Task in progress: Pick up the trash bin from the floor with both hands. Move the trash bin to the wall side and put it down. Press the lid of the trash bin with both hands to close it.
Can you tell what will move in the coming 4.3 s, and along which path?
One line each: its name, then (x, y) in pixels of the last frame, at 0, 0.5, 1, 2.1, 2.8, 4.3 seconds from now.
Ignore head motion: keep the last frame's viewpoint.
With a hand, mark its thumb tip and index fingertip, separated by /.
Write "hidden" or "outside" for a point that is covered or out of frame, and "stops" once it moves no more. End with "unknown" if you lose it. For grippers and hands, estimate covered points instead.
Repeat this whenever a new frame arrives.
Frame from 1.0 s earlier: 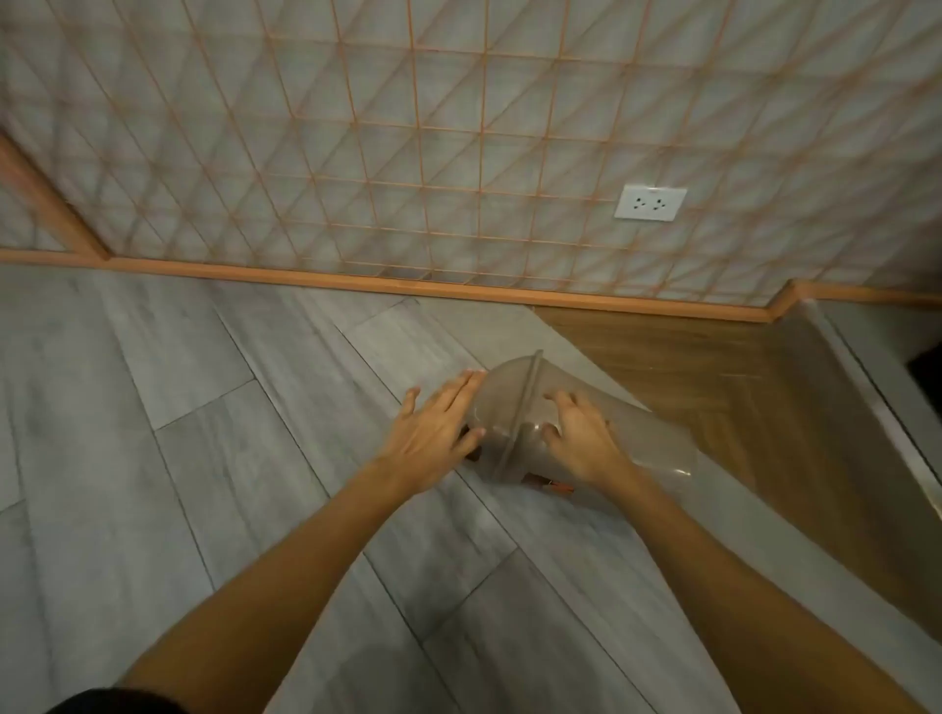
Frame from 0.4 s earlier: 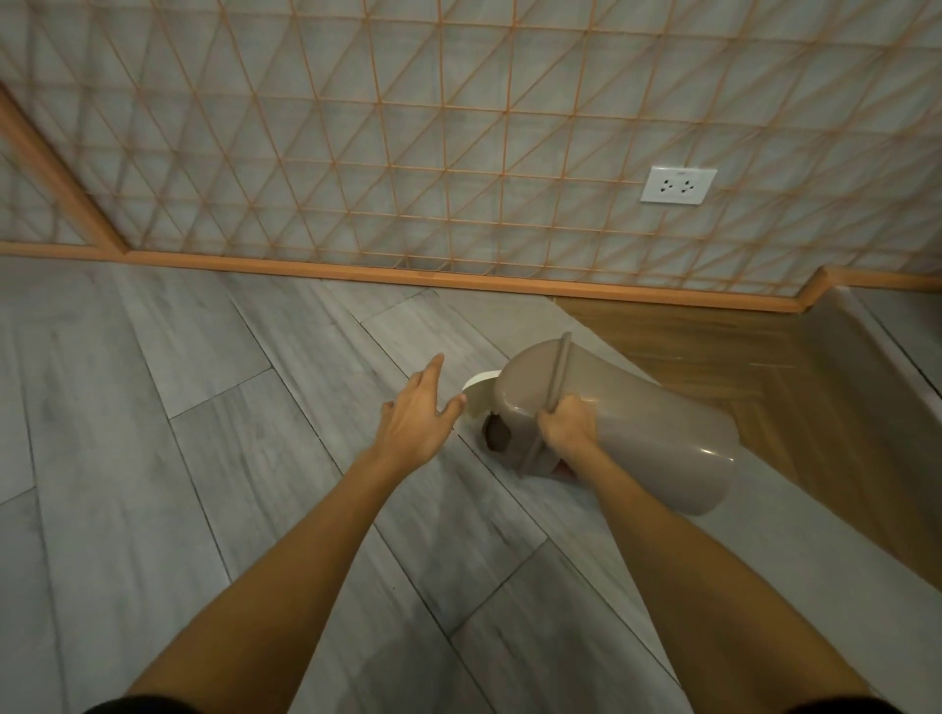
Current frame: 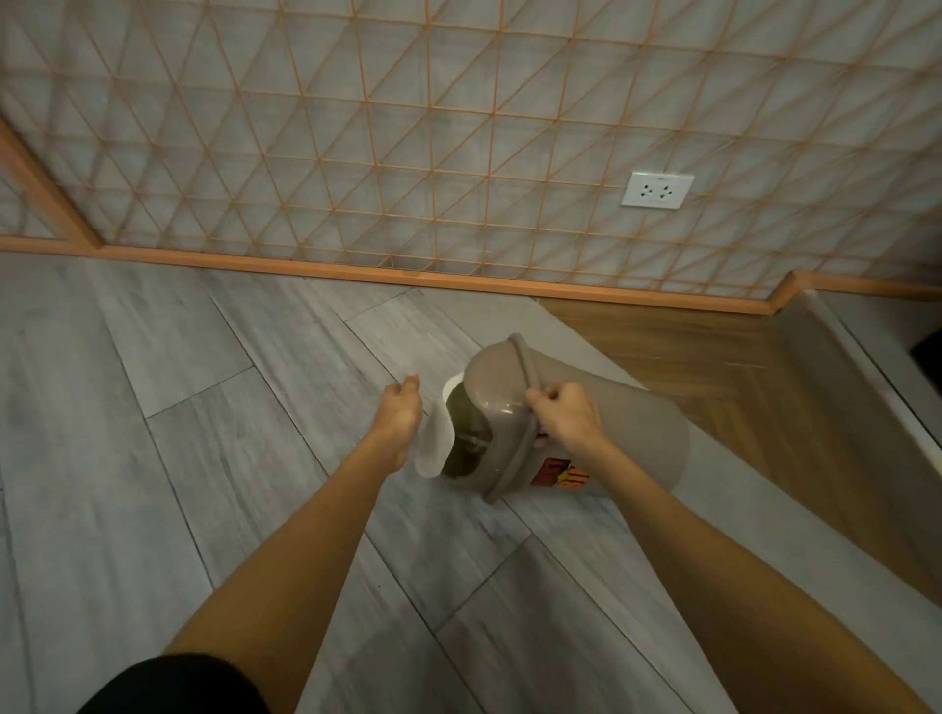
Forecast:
brown trash bin with white swing lid: (562, 425) (541, 410) (614, 404) (657, 414) (643, 369) (561, 252)
left hand: (409, 375)/(400, 388) (441, 384)/(446, 427) (548, 351)/(540, 389) (635, 432)/(621, 329) (600, 398)/(626, 312) (535, 263)/(553, 191)
right hand: (529, 392)/(538, 408) (553, 379)/(552, 382) (680, 387)/(682, 384) (704, 451)/(750, 357) (665, 401)/(684, 334) (595, 263)/(585, 205)

